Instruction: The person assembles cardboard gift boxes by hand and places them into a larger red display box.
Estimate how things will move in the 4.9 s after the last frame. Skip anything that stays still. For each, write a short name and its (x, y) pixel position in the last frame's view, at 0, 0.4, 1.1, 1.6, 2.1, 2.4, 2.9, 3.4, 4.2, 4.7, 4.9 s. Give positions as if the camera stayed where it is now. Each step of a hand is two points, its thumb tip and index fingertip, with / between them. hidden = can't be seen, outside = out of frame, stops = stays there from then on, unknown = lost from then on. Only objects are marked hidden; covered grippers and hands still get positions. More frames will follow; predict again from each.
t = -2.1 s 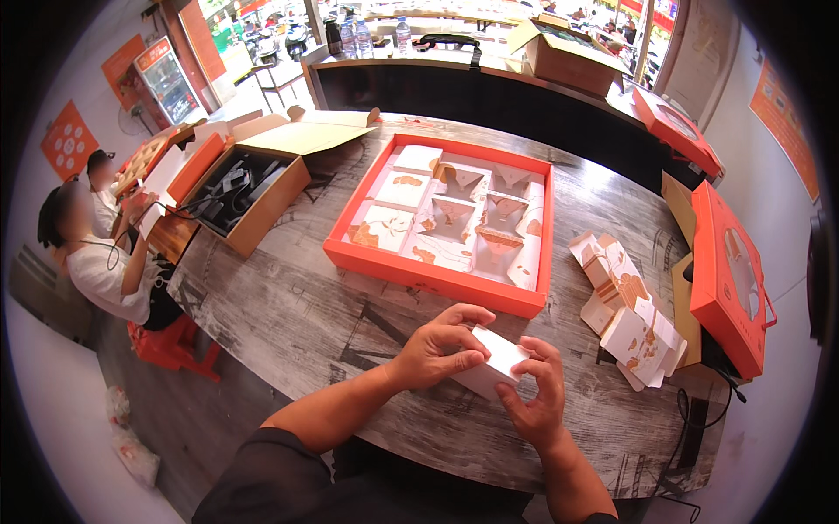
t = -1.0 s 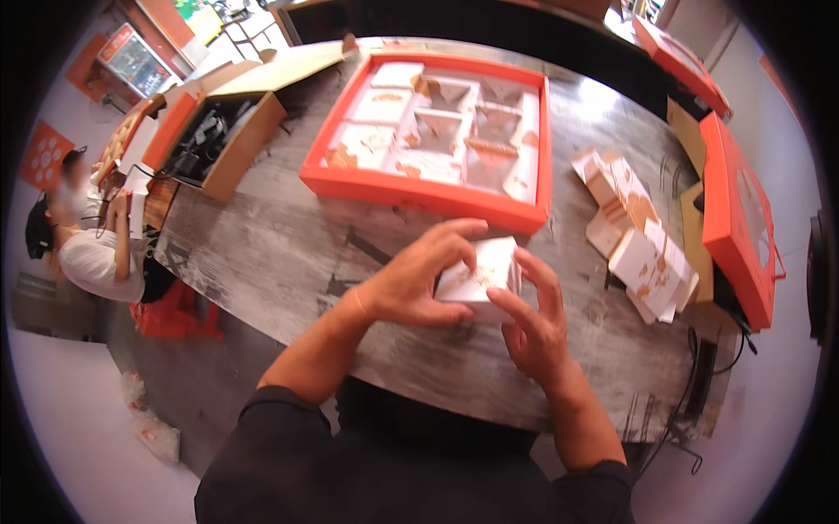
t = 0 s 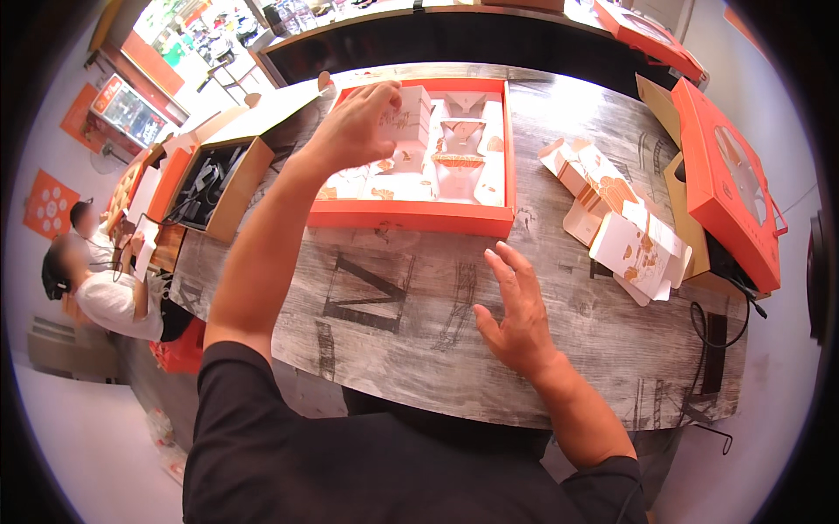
small white gift box with orange motifs: (634, 252) (634, 252) (634, 252) (634, 252) (634, 252) (634, 252) (634, 252) (634, 252) (652, 257) (664, 259) (666, 236)
left hand: (389, 142)/(393, 107) (395, 125)/(410, 96) (411, 126)/(403, 104) (402, 127)/(412, 100) (402, 125)/(419, 94) (403, 130)/(418, 98) (414, 137)/(420, 104) (433, 125)/(438, 113) (604, 286)/(659, 227) (615, 285)/(662, 220) (627, 284)/(645, 208)
right hand: (484, 308)/(490, 254) (478, 312)/(486, 257) (474, 316)/(484, 260) (472, 317)/(483, 260) (469, 318)/(480, 262) (468, 319)/(479, 263) (468, 320)/(478, 266) (465, 321)/(474, 267) (470, 320)/(476, 276) (470, 320)/(477, 275) (472, 319)/(478, 267)

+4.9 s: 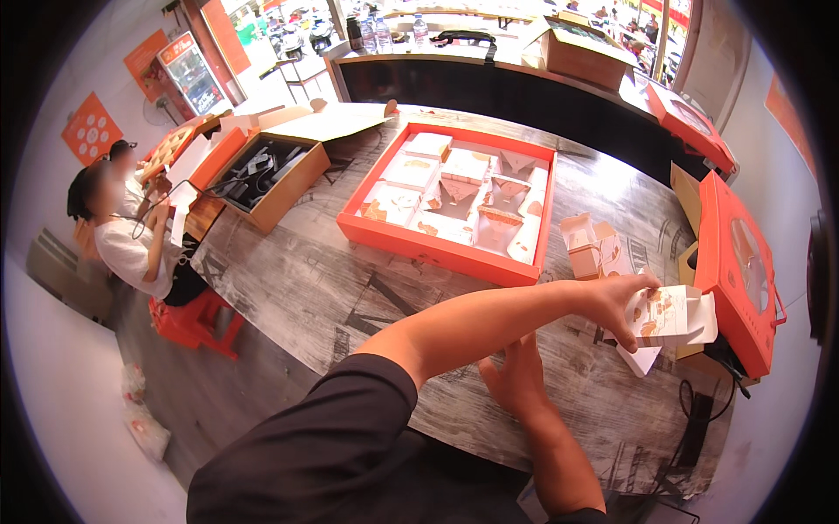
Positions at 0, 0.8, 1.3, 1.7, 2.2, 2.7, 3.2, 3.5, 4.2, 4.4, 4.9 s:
small white gift box with orange motifs: (669, 314) (493, 279) (538, 302) (517, 311) (504, 329) (491, 337) (478, 322) (492, 332) (495, 326) (493, 326) (484, 346)
left hand: (626, 352)/(654, 288) (470, 307)/(510, 265) (481, 313)/(531, 326) (496, 328)/(501, 264) (501, 335)/(505, 300) (491, 319)/(497, 307) (455, 290)/(478, 278) (473, 310)/(492, 274) (476, 295)/(493, 273) (477, 295)/(495, 266) (491, 305)/(495, 295)
right hand: (480, 359)/(497, 314) (520, 336)/(534, 300) (569, 335)/(574, 307) (549, 339)/(571, 305) (538, 344)/(546, 311) (522, 344)/(527, 318) (507, 356)/(494, 330) (516, 362)/(501, 319) (530, 340)/(548, 302) (533, 338)/(551, 298) (525, 346)/(539, 310)

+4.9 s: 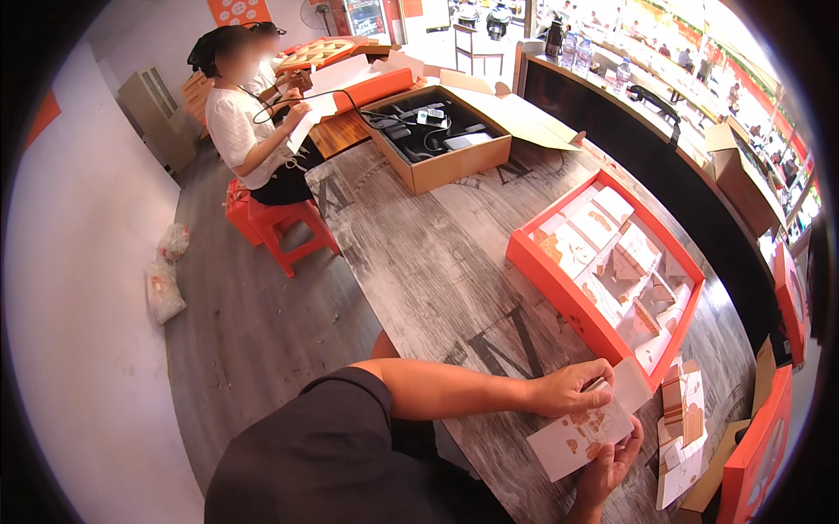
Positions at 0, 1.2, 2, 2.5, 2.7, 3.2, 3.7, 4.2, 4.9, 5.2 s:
small white gift box with orange motifs: (582, 431) (563, 435) (563, 439) (565, 436) (563, 435) (565, 443) (574, 457) (617, 427) (594, 426) (589, 427)
left hand: (609, 399)/(609, 387) (603, 417)/(610, 397) (601, 424)/(616, 401) (604, 408)/(609, 398) (599, 406)/(604, 401) (599, 413)/(609, 406) (595, 426)/(611, 411) (582, 433)/(620, 402) (597, 419)/(600, 404) (598, 412)/(602, 395)
right hand: (609, 446)/(629, 417) (605, 445)/(612, 435) (615, 444)/(615, 442) (601, 446)/(616, 430) (593, 450)/(613, 431) (606, 446)/(614, 430) (629, 438)/(618, 430) (644, 441)/(625, 417) (610, 444)/(622, 423) (607, 444)/(620, 431)

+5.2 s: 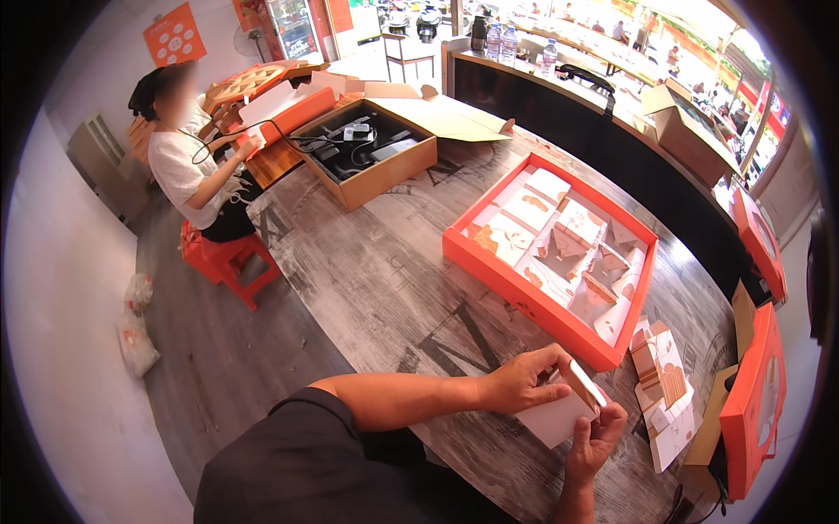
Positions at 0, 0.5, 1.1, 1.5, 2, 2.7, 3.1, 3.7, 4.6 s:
small white gift box with orange motifs: (561, 407) (563, 396) (571, 401) (566, 401) (567, 397) (565, 385) (573, 371) (565, 250) (555, 257)
left hand: (566, 392)/(567, 374) (559, 388)/(575, 363) (543, 396)/(566, 383) (545, 398)/(559, 393) (553, 399)/(556, 385) (532, 413)/(552, 376) (532, 389)/(553, 355) (547, 253)/(565, 235) (559, 280)/(556, 250)
right hand: (584, 421)/(596, 405) (566, 422)/(589, 410) (574, 423)/(584, 420) (576, 426)/(585, 422) (563, 422)/(580, 412) (565, 419)/(564, 408) (572, 419)/(592, 396) (559, 419)/(594, 385) (552, 418)/(591, 381)

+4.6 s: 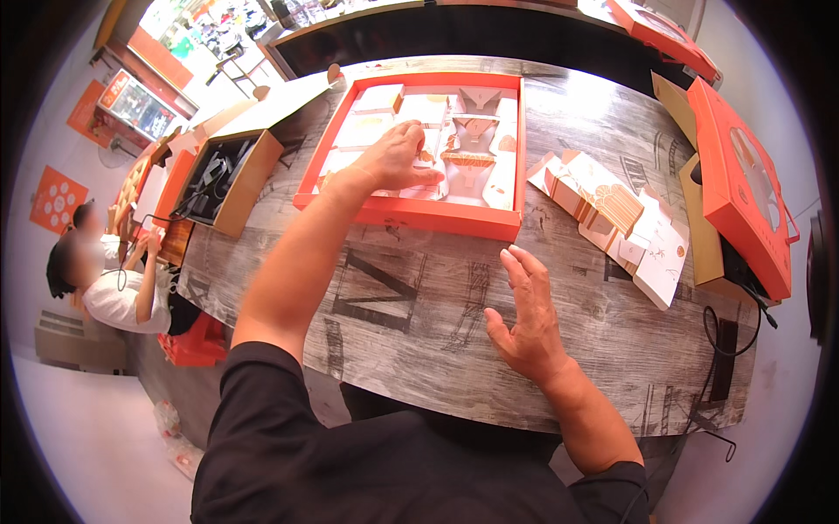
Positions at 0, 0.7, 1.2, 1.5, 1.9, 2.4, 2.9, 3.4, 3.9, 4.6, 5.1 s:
small white gift box with branch print: (658, 259) (658, 259) (658, 259) (658, 259) (655, 247) (612, 185) (589, 257) (555, 263) (542, 244) (524, 287) (522, 274)
left hand: (435, 174)/(417, 150) (567, 204)/(600, 175) (586, 190)/(610, 164) (598, 209)/(641, 180) (632, 273)/(659, 263) (555, 204)/(568, 181) (506, 254)/(538, 257) (509, 277)/(487, 206) (518, 278)/(496, 208) (508, 262)/(517, 254) (475, 237)/(508, 225)
right hand: (495, 312)/(505, 254) (492, 313)/(502, 256) (489, 309)/(507, 252) (484, 309)/(499, 258) (483, 304)/(485, 282) (504, 296)/(519, 253) (561, 303)/(566, 262) (555, 300)/(556, 270) (558, 278)/(584, 232) (554, 281)/(547, 261) (577, 273)/(557, 247)

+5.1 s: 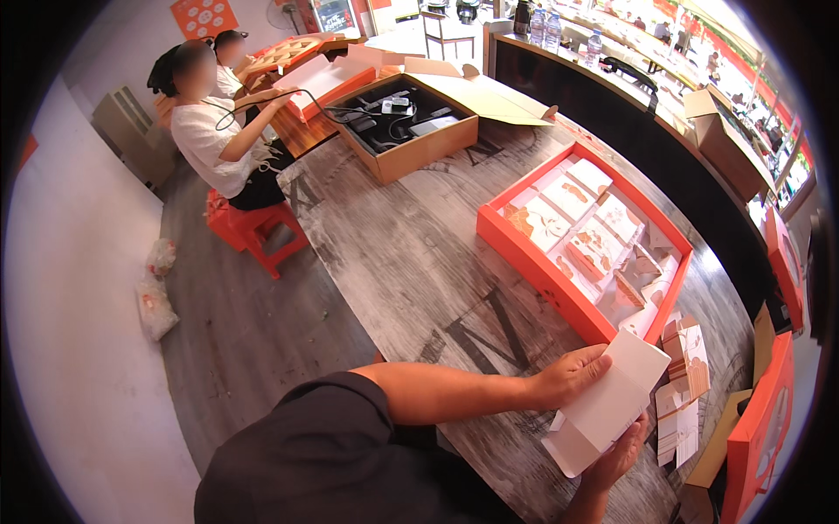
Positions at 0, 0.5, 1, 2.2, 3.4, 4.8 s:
small white gift box with branch print: (607, 403) (599, 419) (600, 412) (578, 422) (570, 426) (572, 435)
left hand: (609, 360)/(629, 365) (617, 388)/(631, 385) (606, 417)/(635, 365) (609, 385)/(613, 362) (605, 417)/(621, 375) (604, 400)/(611, 401)
right hand: (642, 429)/(636, 398) (626, 432)/(614, 400) (630, 421)/(649, 396) (614, 424)/(631, 402) (618, 428)/(620, 429) (617, 425)/(617, 418)

